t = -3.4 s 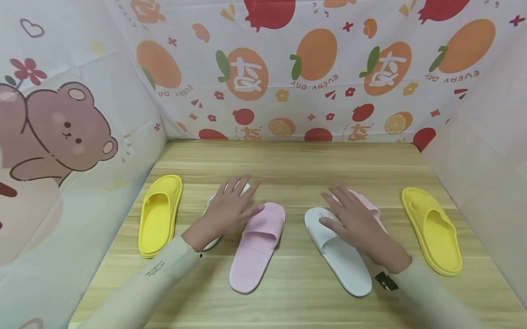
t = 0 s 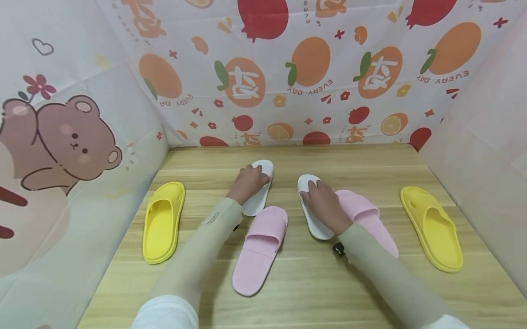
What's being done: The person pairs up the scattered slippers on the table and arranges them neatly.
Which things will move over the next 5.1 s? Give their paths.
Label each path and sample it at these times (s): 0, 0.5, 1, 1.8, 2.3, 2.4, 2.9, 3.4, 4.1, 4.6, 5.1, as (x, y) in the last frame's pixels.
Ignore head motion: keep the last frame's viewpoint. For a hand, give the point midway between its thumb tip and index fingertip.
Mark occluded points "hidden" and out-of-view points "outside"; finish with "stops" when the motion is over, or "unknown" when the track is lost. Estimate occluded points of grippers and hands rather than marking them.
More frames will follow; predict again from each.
white slipper: (257, 188) (266, 180) (274, 175) (280, 171) stops
white slipper: (316, 207) (311, 194) (308, 182) (304, 170) stops
left hand: (252, 174) (260, 168) (266, 164) (273, 161) (273, 156) (271, 153) (269, 154) (270, 174) (261, 192) (263, 207) (264, 220)
right hand: (293, 190) (289, 178) (288, 167) (285, 157) (288, 152) (289, 149) (305, 153) (315, 168) (327, 193) (334, 205) (340, 208)

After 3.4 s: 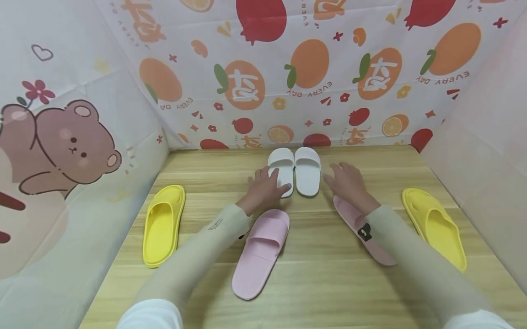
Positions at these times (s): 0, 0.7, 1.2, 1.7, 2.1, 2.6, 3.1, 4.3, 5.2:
pink slipper: (261, 253) (261, 253) (261, 253) (261, 252) (261, 252) (262, 253) (259, 255) (252, 250) (233, 243)
pink slipper: (365, 228) (365, 228) (365, 228) (368, 224) (367, 225) (356, 233) (343, 240) (298, 245) (261, 238)
left hand: (271, 176) (261, 195) (264, 210) (265, 224) (263, 232) (261, 232) (256, 231) (243, 229) (222, 220)
right hand: (315, 170) (328, 195) (335, 207) (341, 210) (344, 214) (335, 219) (322, 224) (278, 229) (247, 221)

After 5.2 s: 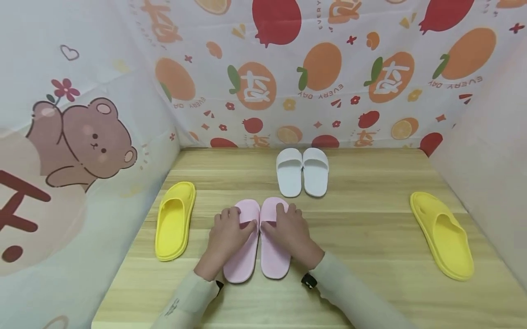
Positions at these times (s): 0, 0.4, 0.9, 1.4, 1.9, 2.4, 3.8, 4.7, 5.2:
pink slipper: (242, 240) (235, 230) (232, 217) (232, 207) (234, 198) (236, 189) (237, 175) stops
pink slipper: (275, 238) (266, 226) (260, 214) (259, 204) (259, 195) (259, 186) (258, 175) stops
left hand: (232, 219) (224, 209) (220, 199) (220, 189) (222, 180) (224, 172) (227, 162) (225, 156) (206, 164)
right hand: (257, 220) (248, 209) (244, 198) (242, 189) (242, 180) (243, 172) (245, 162) (246, 159) (269, 160)

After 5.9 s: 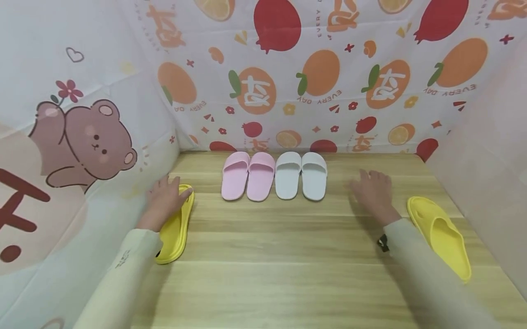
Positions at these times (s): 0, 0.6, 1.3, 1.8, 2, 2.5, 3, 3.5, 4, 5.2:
yellow slipper: (173, 225) (173, 226) (175, 226) (178, 230) (182, 232) (193, 241) (205, 245) (217, 250) (234, 253) (290, 258)
yellow slipper: (441, 239) (436, 239) (437, 240) (432, 242) (428, 244) (419, 248) (409, 253) (395, 257) (379, 259) (365, 261)
left hand: (170, 184) (161, 198) (162, 203) (166, 207) (171, 210) (183, 217) (196, 221) (208, 226) (226, 231) (280, 238)
right hand: (342, 177) (409, 208) (417, 213) (416, 215) (414, 216) (403, 222) (388, 227) (376, 232) (361, 237) (347, 238)

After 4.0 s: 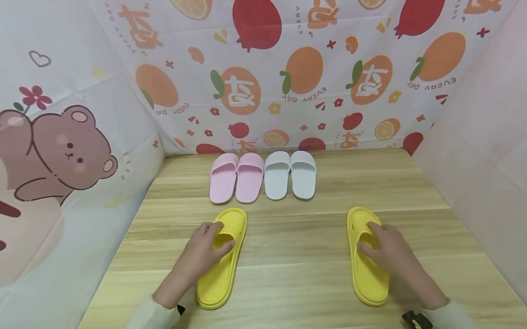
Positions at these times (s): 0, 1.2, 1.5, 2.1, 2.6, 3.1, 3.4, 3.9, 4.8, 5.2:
yellow slipper: (221, 258) (279, 260) (298, 260) (314, 259) (323, 256) (329, 251) (330, 250) (331, 247) (335, 241) (337, 238)
yellow slipper: (368, 256) (355, 258) (355, 257) (356, 258) (360, 256) (364, 252) (365, 251) (366, 252) (368, 245) (370, 240)
left hand: (213, 235) (269, 239) (286, 240) (301, 239) (311, 235) (313, 227) (312, 224) (314, 220) (319, 218) (322, 217)
right hand: (350, 234) (336, 236) (337, 236) (338, 236) (341, 233) (345, 230) (346, 229) (348, 229) (350, 224) (351, 220)

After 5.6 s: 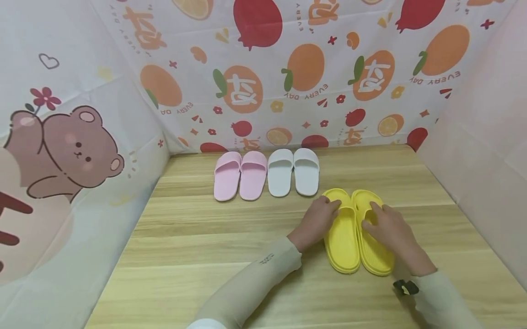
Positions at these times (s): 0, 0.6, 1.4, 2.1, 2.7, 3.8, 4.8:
yellow slipper: (341, 230) (343, 229) (343, 223) (343, 209) (342, 197) (339, 184) (337, 177)
yellow slipper: (373, 232) (375, 229) (375, 224) (374, 210) (372, 199) (369, 184) (365, 175)
left hand: (327, 210) (338, 209) (341, 199) (340, 189) (337, 178) (335, 165) (333, 158)
right hand: (355, 213) (356, 210) (355, 204) (356, 191) (353, 180) (350, 168) (346, 160)

